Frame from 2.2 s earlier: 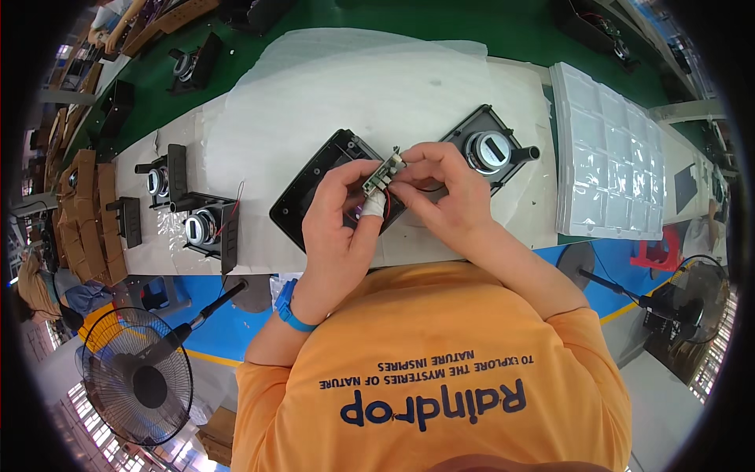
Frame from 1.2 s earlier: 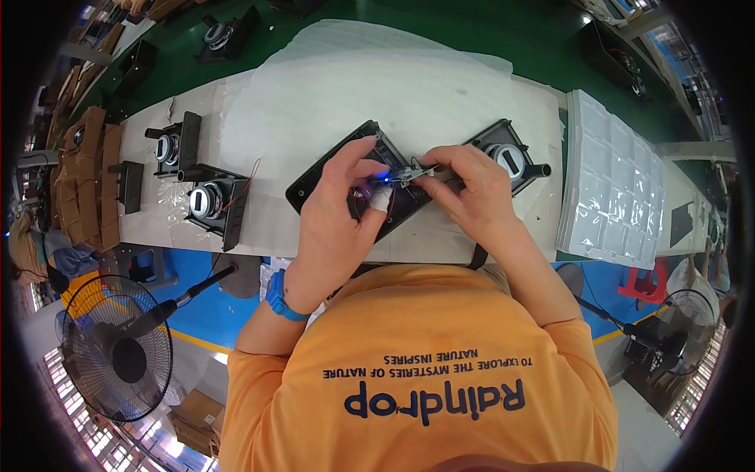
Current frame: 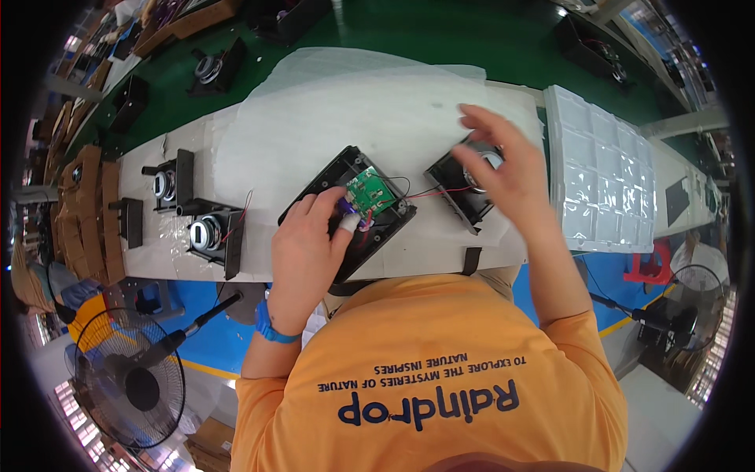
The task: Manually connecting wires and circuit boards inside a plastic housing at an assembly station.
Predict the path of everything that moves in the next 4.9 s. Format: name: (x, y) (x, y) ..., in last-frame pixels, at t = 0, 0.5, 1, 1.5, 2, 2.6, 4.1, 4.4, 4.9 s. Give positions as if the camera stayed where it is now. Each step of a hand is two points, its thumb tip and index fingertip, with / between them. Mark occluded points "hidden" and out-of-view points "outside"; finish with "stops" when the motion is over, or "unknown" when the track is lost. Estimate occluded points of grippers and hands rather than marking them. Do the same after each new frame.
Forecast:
black plastic housing with battery: (350, 215) (360, 216) (354, 217) (347, 214) (356, 201) (463, 22) hidden (478, 9) (478, 9)
green circuit board: (370, 192) (373, 165) (373, 166) (372, 166) (395, 158) (492, 9) hidden hidden hidden
black speaker panel: (470, 179) (477, 175) (484, 173) (484, 173) (495, 151) (536, 28) (550, 37) stops
black plastic housing with battery: (288, 18) (288, 18) (288, 18) (288, 18) (288, 18) (288, 18) outside (482, 75) (364, 131)
black speaker panel: (215, 68) (215, 68) (215, 68) (215, 68) (215, 68) (215, 68) (245, 68) (348, 184) (456, 223)
left hand: (347, 224)/(344, 190) (347, 216)/(334, 170) (338, 211)/(345, 188) (315, 225)/(291, 185) (294, 196)/(316, 158) (428, 1)/outside (232, 80)/(235, 63) (312, 242)/(337, 218) (403, 261)/(423, 255)
right hand: (459, 156)/(461, 117) (446, 171)/(445, 140) (387, 163)/(383, 132) (522, 150)/(527, 117) (520, 155)/(520, 147) (557, 39)/(559, 39) (405, 8)/outside (525, 108)/(525, 90) (408, 154)/(400, 136)

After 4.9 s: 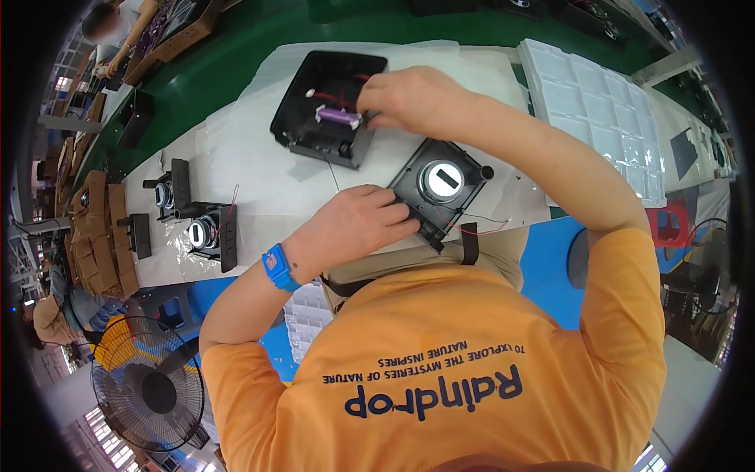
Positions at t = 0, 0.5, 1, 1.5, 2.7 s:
black plastic housing with battery: (329, 109) (318, 119) (318, 119) (318, 119) (304, 126)
black speaker panel: (439, 186) (434, 184) (438, 185) (466, 157) (480, 137)
left hand: (388, 232)/(408, 224) (380, 226)/(404, 212) (375, 228)/(401, 214) (312, 152)/(323, 128) (261, 167)/(269, 160)
right hand: (378, 124)/(367, 108) (448, 125)/(434, 97) (481, 180)/(474, 155) (507, 176)/(512, 156) (633, 154)/(642, 144)

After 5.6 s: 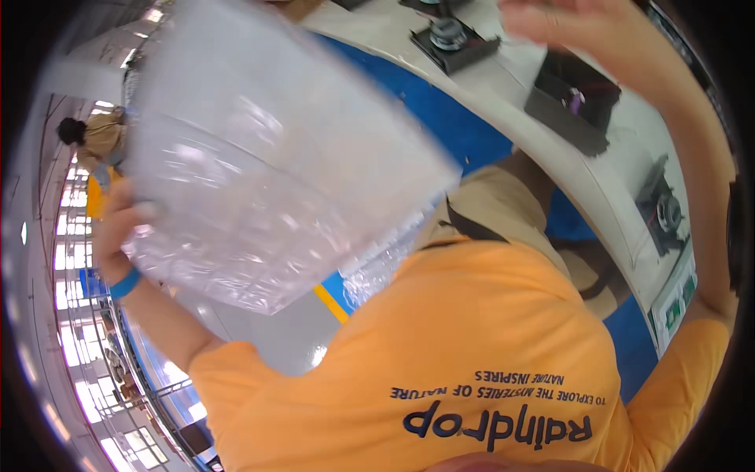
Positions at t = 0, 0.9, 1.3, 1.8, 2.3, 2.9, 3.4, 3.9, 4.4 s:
black plastic housing with battery: (572, 100) (572, 100) (572, 100) (594, 100) (596, 87) stops
empty plastic compartment tray: (271, 165) (374, 216) (414, 175) stops
green circuit board: hidden hidden hidden (683, 303) (691, 283) (606, 164) (605, 167) (618, 138) (613, 136)
left hand: (144, 216)/(145, 189) (389, 219)/(392, 195) (512, 117)/(529, 104) (565, 135)/(598, 114) (548, 50)/(549, 17) (547, 48)/(549, 22) (550, 73)/(560, 63) (585, 132)/(595, 123) (574, 133)/(590, 124)
right hand: (516, 23)/outside (711, 256)/(716, 214) (700, 332)/(703, 326) (678, 301)/(689, 297) (697, 287)/(695, 276) (621, 178)/(614, 165) (613, 182)/(609, 170) (618, 160)/(623, 154) (609, 159)/(620, 152)

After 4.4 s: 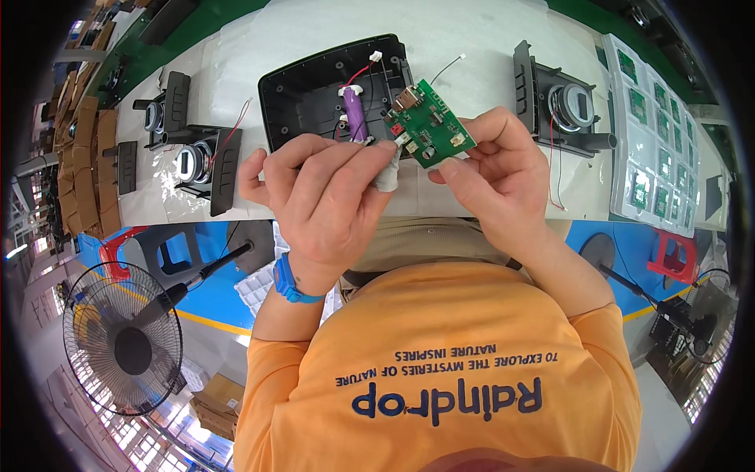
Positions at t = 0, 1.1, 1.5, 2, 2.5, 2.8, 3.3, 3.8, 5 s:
green circuit board: (429, 124) (429, 146) (438, 154) (445, 157) (456, 133) (455, 122) (431, 106) (426, 106) (407, 117)
left hand: (377, 167)/(383, 151) (372, 158)/(380, 147) (388, 165)/(389, 153) (390, 173)/(405, 152) (394, 102)/(400, 75) (349, 96)/(353, 82) (368, 123)/(378, 108) (365, 119)/(369, 103) (372, 113)/(371, 110)
right hand: (444, 164)/(454, 139) (440, 187)/(453, 163) (428, 200)/(457, 165) (441, 188)/(466, 175) (454, 166)/(474, 156) (450, 154)/(474, 146) (427, 137)/(449, 125) (422, 137)/(444, 124) (411, 141)/(430, 133)

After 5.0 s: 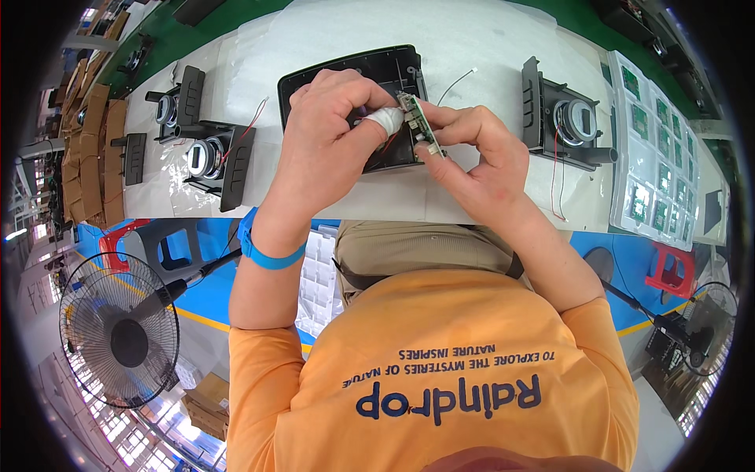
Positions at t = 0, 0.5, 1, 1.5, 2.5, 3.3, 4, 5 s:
black plastic housing with battery: (354, 112) (354, 112) (354, 112) (354, 112) (354, 112) (354, 112) (354, 112) (356, 204)
green circuit board: (420, 125) (433, 128) (431, 127) (419, 141) (410, 155) (400, 160) (443, 112) (416, 100)
left hand: (387, 120)/(386, 117) (366, 124)/(379, 99) (382, 132)/(386, 117) (375, 139)/(374, 122) (394, 186)/(363, 130) (355, 135)/(367, 115) (397, 133)/(405, 78) (328, 163)/(327, 175)
right hand: (423, 149)/(442, 142) (439, 149)/(458, 143) (430, 155)/(453, 146) (429, 162)/(446, 157) (438, 166)/(437, 165) (430, 167)/(430, 167) (453, 131)/(463, 114) (465, 103)/(455, 89)

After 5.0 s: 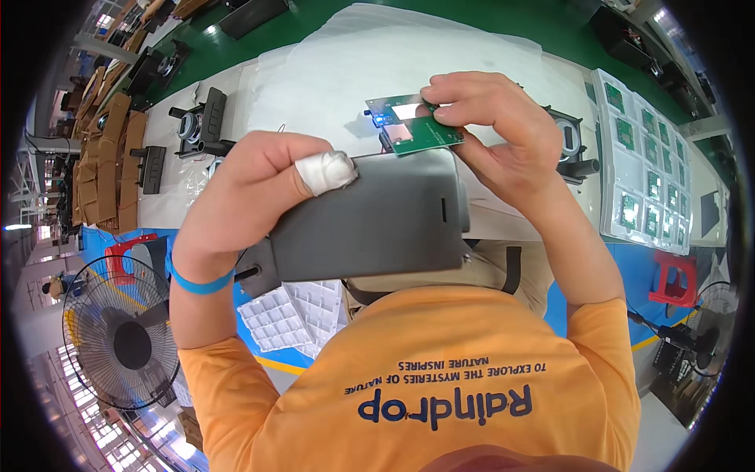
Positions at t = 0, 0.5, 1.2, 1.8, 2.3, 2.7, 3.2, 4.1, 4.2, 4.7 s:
black plastic housing with battery: (363, 215) (353, 297) (366, 241) (373, 166) (388, 176) stops
green circuit board: (413, 124) (419, 174) (436, 130) (457, 123) (426, 129) (395, 124) (398, 125) (417, 144) (416, 146) (419, 157)
left hand: (341, 174)/(340, 185) (312, 225)/(323, 218) (338, 271)/(323, 246) (386, 228)/(381, 209) (411, 145)/(408, 92) (389, 134)/(378, 98) (391, 142)/(380, 107) (410, 153)/(426, 123) (409, 160)/(423, 125) (411, 168)/(422, 142)
right hand: (455, 125)/(443, 113) (449, 166)/(447, 163) (450, 159)/(461, 141) (466, 143)/(473, 138) (448, 144)/(448, 124) (429, 127)/(431, 99) (452, 128)/(444, 119) (442, 144)/(445, 143) (443, 144)/(446, 142) (448, 153)/(448, 149)

